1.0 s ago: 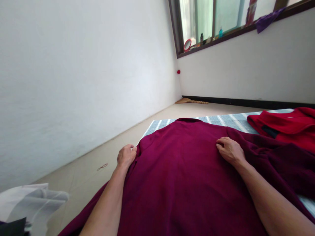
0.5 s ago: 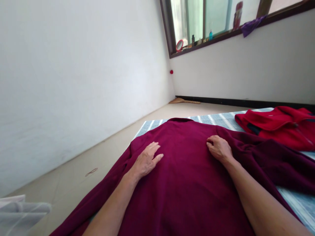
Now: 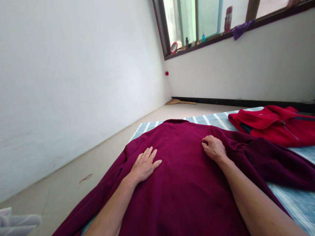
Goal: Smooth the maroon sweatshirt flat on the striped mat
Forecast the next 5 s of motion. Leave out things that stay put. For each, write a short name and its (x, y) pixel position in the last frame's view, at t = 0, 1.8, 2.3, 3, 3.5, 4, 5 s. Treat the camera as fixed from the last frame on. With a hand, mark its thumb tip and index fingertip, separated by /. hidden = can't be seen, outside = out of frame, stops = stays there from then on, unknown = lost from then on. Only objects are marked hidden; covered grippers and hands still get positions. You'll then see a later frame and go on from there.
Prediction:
maroon sweatshirt: (176, 176) (174, 171) (175, 170) (173, 170) (175, 170) (177, 173) (177, 173)
left hand: (160, 161)/(157, 151) (154, 143)/(147, 134) (147, 128)/(144, 135) (143, 132)/(141, 133) (142, 127)/(140, 128) (157, 153)/(155, 147) (160, 148)/(155, 142)

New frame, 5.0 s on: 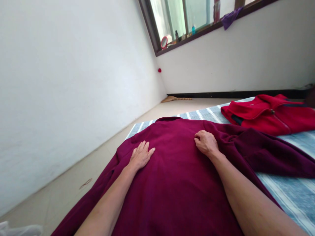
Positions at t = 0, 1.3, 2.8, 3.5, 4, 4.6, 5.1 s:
left hand: (154, 148)/(149, 143) (154, 148)/(148, 142) (161, 152)/(156, 143) (167, 154)/(161, 144) (167, 163)/(159, 152) (166, 181)/(158, 164) (165, 208)/(158, 181)

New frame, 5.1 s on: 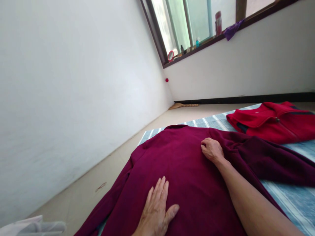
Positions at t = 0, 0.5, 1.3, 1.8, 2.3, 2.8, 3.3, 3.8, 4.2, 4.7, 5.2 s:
left hand: (174, 208)/(168, 184) outside/(168, 204) outside/(168, 215) outside/(170, 206) (192, 169)/(180, 157) (189, 155)/(179, 149) (189, 152)/(180, 148) (189, 149)/(181, 143) stops
right hand: (202, 144)/(200, 146) (203, 145)/(201, 146) (204, 145)/(202, 145) (204, 145)/(202, 145) (203, 145)/(201, 145) (203, 145)/(201, 146) (203, 145)/(201, 146) (202, 144)/(201, 145) (202, 144)/(200, 145) (202, 144)/(201, 143) (202, 144)/(204, 140)

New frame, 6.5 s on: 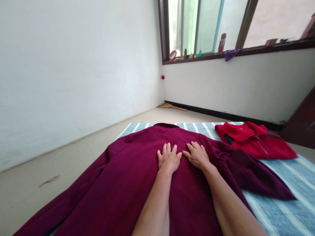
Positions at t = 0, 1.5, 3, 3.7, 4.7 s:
maroon sweatshirt: (157, 172) (157, 172) (157, 172) (160, 192) (161, 194)
left hand: (180, 153)/(176, 146) (182, 154)/(177, 147) (199, 210)/(186, 183) (193, 231)/(187, 203) (194, 230)/(187, 203)
right hand: (184, 151)/(187, 144) (191, 149)/(194, 147) outside/(222, 210) outside outside

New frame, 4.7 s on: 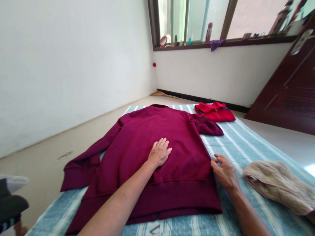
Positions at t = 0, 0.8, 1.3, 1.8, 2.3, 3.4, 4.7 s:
maroon sweatshirt: (155, 142) (155, 142) (155, 143) (155, 146) (155, 145) (154, 146) (152, 148)
left hand: (170, 149)/(169, 142) (171, 149)/(169, 142) (172, 150)/(170, 143) (172, 150)/(170, 143) (174, 152)/(170, 145) (174, 152)/(170, 145) (158, 138)/(162, 139)
right hand: (212, 160)/(211, 165) (209, 165)/(211, 172) (183, 201)/(178, 193) (185, 205)/(173, 200) (185, 218)/(174, 210) (202, 161)/(204, 160) (165, 151)/(167, 142)

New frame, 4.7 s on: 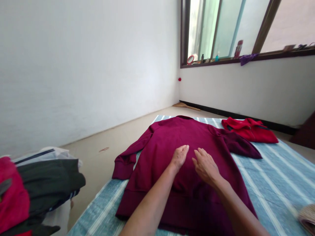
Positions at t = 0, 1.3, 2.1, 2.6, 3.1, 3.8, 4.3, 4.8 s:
left hand: (188, 146)/(190, 148) (140, 154)/(139, 154) (149, 161)/(150, 158) unknown
right hand: (194, 160)/(195, 152) (172, 167)/(177, 157) unknown

